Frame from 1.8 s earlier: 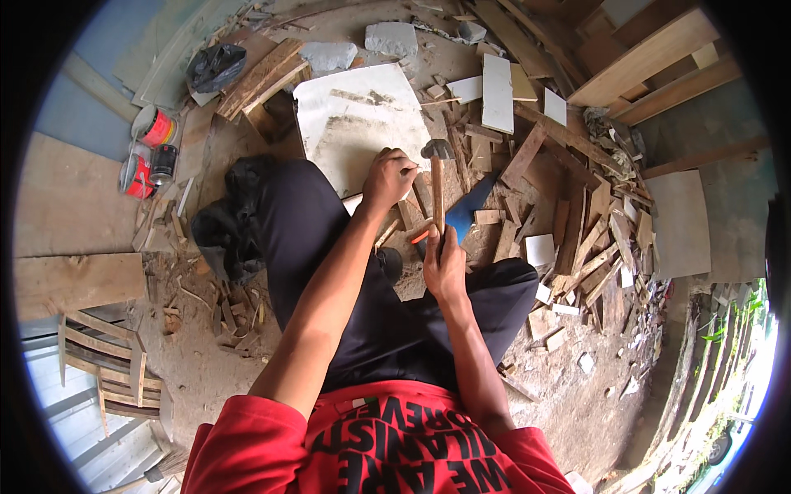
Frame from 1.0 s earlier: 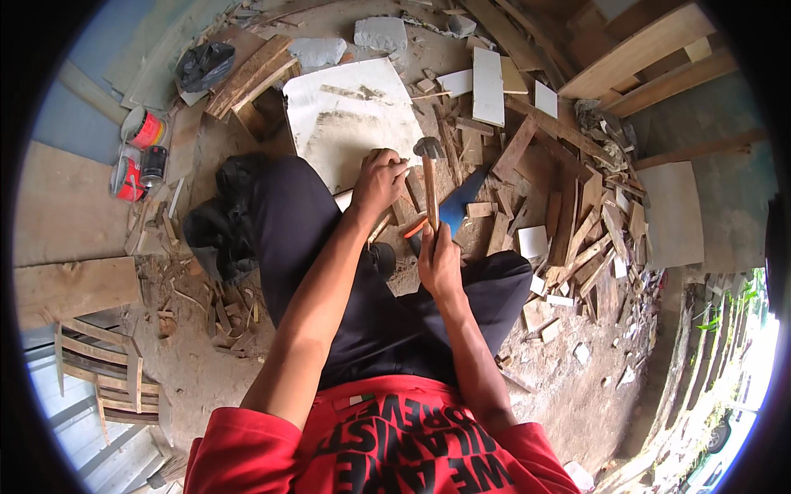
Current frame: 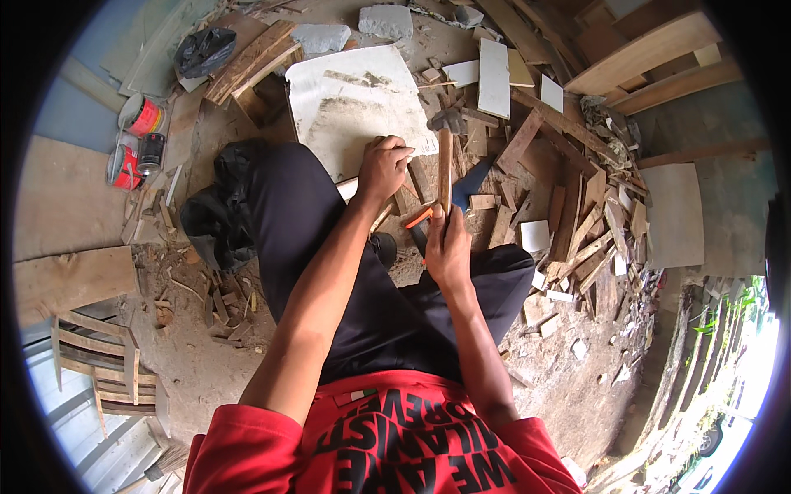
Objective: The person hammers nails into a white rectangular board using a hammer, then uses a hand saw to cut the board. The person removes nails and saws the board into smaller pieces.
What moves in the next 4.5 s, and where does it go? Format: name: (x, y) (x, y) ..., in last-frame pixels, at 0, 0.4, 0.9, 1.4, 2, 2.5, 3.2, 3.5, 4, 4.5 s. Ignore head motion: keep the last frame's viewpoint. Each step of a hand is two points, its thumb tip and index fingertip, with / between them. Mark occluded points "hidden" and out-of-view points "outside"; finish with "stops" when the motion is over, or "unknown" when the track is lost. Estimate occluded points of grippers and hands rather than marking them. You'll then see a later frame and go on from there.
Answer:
claw hammer with wooden handle: (445, 167) (439, 169) (439, 176) (444, 166) (445, 170) (436, 182) (435, 181) (442, 177) (434, 192) (446, 209)
left hand: (405, 156)/(412, 151) (405, 156)/(411, 152) (406, 158)/(411, 153) (405, 158)/(410, 155) (406, 159)/(400, 147) (397, 150)/(397, 140) (389, 148)/(398, 138) (389, 149)/(396, 139) (388, 148)/(393, 138) (383, 141)/(382, 129)
right hand: (433, 213)/(439, 222) (432, 214)/(437, 222) (434, 215)/(442, 223) (436, 210)/(441, 221) (434, 216)/(439, 222) (436, 216)/(442, 224) (434, 214)/(439, 222) (433, 215)/(435, 222) (432, 215)/(435, 230) (479, 238)/(475, 252)

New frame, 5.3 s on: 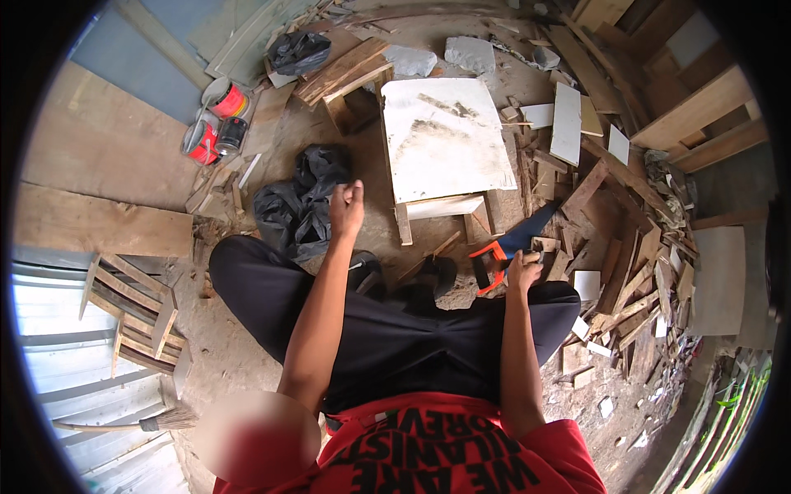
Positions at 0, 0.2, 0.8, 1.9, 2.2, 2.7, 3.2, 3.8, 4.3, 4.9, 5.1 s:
claw hammer with wooden handle: (517, 261) (496, 250) (496, 250) (496, 250) (496, 250) (496, 250) (496, 250) (496, 250) (496, 250) hidden hidden
hand saw with orange handle: (513, 241) (513, 241) (513, 241) (520, 239) (533, 241) (553, 211) (549, 211) (584, 223) (553, 269) (585, 182) (589, 148)
white board on a wooden stool frame: (444, 136) (444, 137) (447, 145) (450, 147) (452, 137) (457, 142) (466, 142) (470, 138) (408, 222) (451, 166) (452, 155)
left hand: (361, 182)/(359, 192) (403, 198)/(390, 201) (359, 176)/(360, 167) (438, 210)/(420, 216) (461, 203)/(445, 214) (477, 103)/(465, 90) (489, 113)/(463, 97) (461, 185)/(436, 153) (408, 262)/(422, 242) (466, 167)/(460, 138) (480, 143)/(468, 121)
right hand: (521, 246)/(522, 253) (527, 213)/(524, 218) (448, 227)/(434, 232) (469, 258)/(488, 249) (508, 247)/(514, 247) (532, 243)/(522, 248) (551, 242)/(529, 261) (574, 262)/(568, 283) (586, 316)/(586, 344) (606, 231)/(604, 265) (619, 185)/(618, 215)

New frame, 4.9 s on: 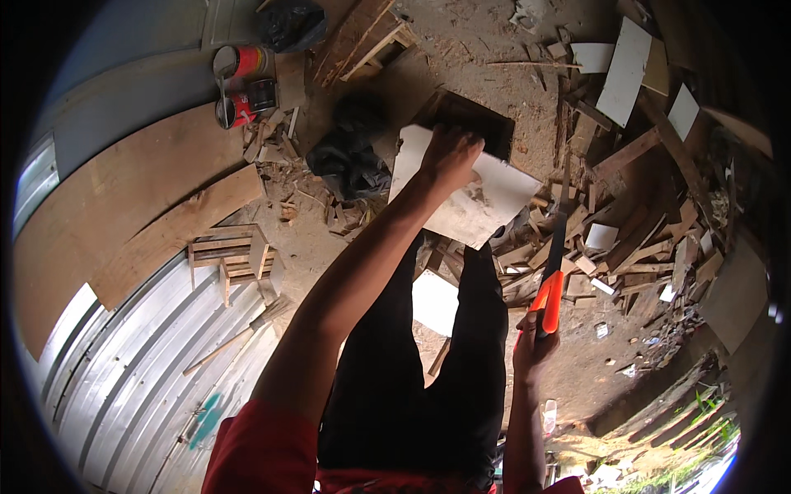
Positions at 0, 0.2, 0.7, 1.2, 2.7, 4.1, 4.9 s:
hand saw with orange handle: (555, 253) (571, 233) (562, 59) (544, 85) (513, 139) (514, 138) (506, 135)
white board on a wooden stool frame: (460, 188) (470, 153) (473, 125) (463, 122) (453, 107) stops
left hand: (476, 180)/(475, 145) (500, 135)/(493, 102) (394, 190)/(395, 203) (407, 119)/(415, 130) (481, 87)/(471, 65) stops
right hand: (533, 311)/(528, 321) (557, 294)/(549, 304) (538, 99)/(556, 95) (533, 108)/(548, 102) (506, 202)/(522, 212) (514, 179)/(518, 189) (504, 180)/(512, 192)

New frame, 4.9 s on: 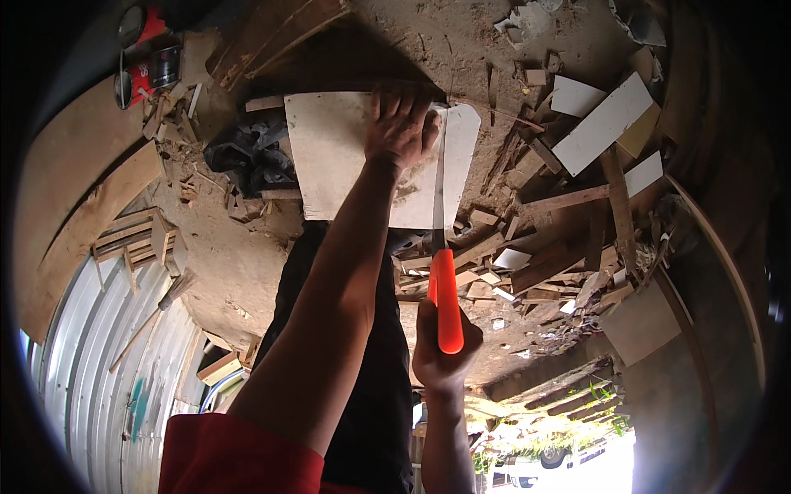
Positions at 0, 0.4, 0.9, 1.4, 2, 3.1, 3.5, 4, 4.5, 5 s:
hand saw with orange handle: (440, 235) (448, 248) (444, 246) (444, 242) (448, 247) (446, 237) (444, 234) (458, 192) (457, 215) (442, 213)
left hand: (433, 120)/(427, 90) (432, 118)/(426, 89) (427, 87)/(419, 79) (430, 72)/(419, 78) (421, 92)/(416, 89) (421, 97)/(423, 91) (424, 98)/(424, 95) (421, 97)/(418, 93) (427, 97)/(425, 92) (436, 95)/(428, 96)
right hand: (423, 303)/(428, 314) (428, 319)/(432, 335) (426, 310)/(428, 325) (426, 316)/(425, 323) (434, 320)/(433, 331) (422, 316)/(424, 327) (426, 306)/(427, 315) (448, 269)/(445, 294) (451, 290)/(445, 305) (438, 292)/(437, 312)

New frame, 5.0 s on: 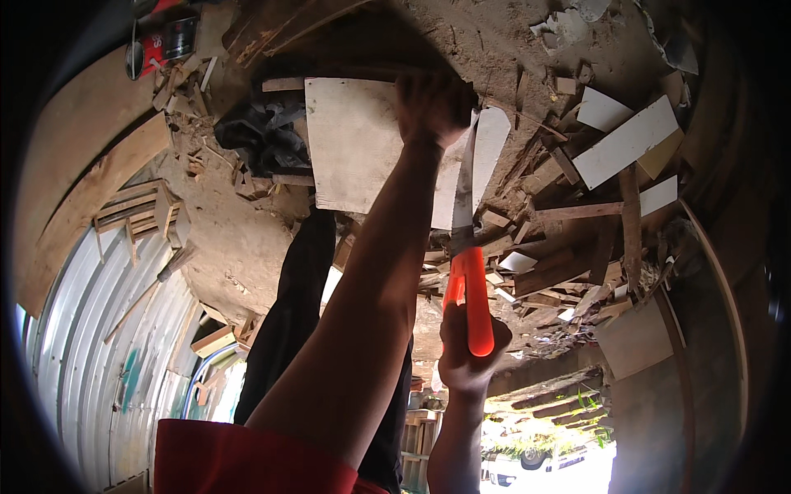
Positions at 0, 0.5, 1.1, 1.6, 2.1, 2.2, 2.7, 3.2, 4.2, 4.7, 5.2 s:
hand saw with orange handle: (463, 222) (472, 201) (483, 172) (471, 212) (467, 242) (483, 181) (484, 171) (489, 127) (454, 276) (451, 264) (453, 256)
left hand: (467, 93)/(457, 92) (463, 88)/(452, 89) (460, 90)/(454, 89) (456, 94)/(451, 90) (454, 88)/(451, 85) (458, 95)/(455, 90) (457, 89)/(447, 87) (459, 83)/(449, 83) (448, 133)/(457, 98) (450, 137)/(460, 102) (450, 140)/(457, 101)
right hand: (450, 303)/(447, 322) (442, 274)/(442, 293) (461, 242)/(454, 263) (450, 291)/(446, 313) (444, 330)/(438, 349) (462, 256)/(461, 276) (462, 238)/(463, 258) (463, 172)/(465, 189) (429, 341)/(430, 338) (423, 338)/(422, 346) (426, 326)/(422, 336)

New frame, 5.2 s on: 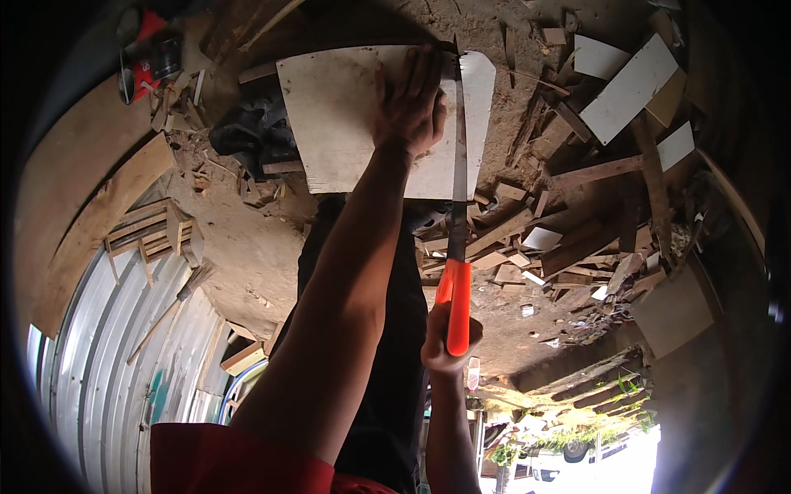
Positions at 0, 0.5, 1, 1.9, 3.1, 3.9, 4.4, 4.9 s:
hand saw with orange handle: (460, 220) (455, 223) (462, 230) (457, 189) (461, 185) (460, 178) (457, 209) (487, 122)
white board on a wooden stool frame: (384, 123) (385, 123) (385, 123) (384, 123) (389, 125) (397, 125) (402, 123) (407, 123)
left hand: (442, 101)/(440, 57) (444, 99)/(440, 56) (444, 102)/(442, 57) (442, 97)/(438, 55) (447, 110)/(454, 69) (438, 121)/(453, 78) (450, 118)/(467, 80) (458, 120)/(468, 80)
right hand: (437, 305)/(434, 317) (431, 307)/(426, 316) (440, 320)/(434, 333) (439, 274)/(435, 288) (440, 253)/(438, 267) (420, 248)/(426, 249) (422, 273)/(416, 295) (458, 158)/(453, 173)

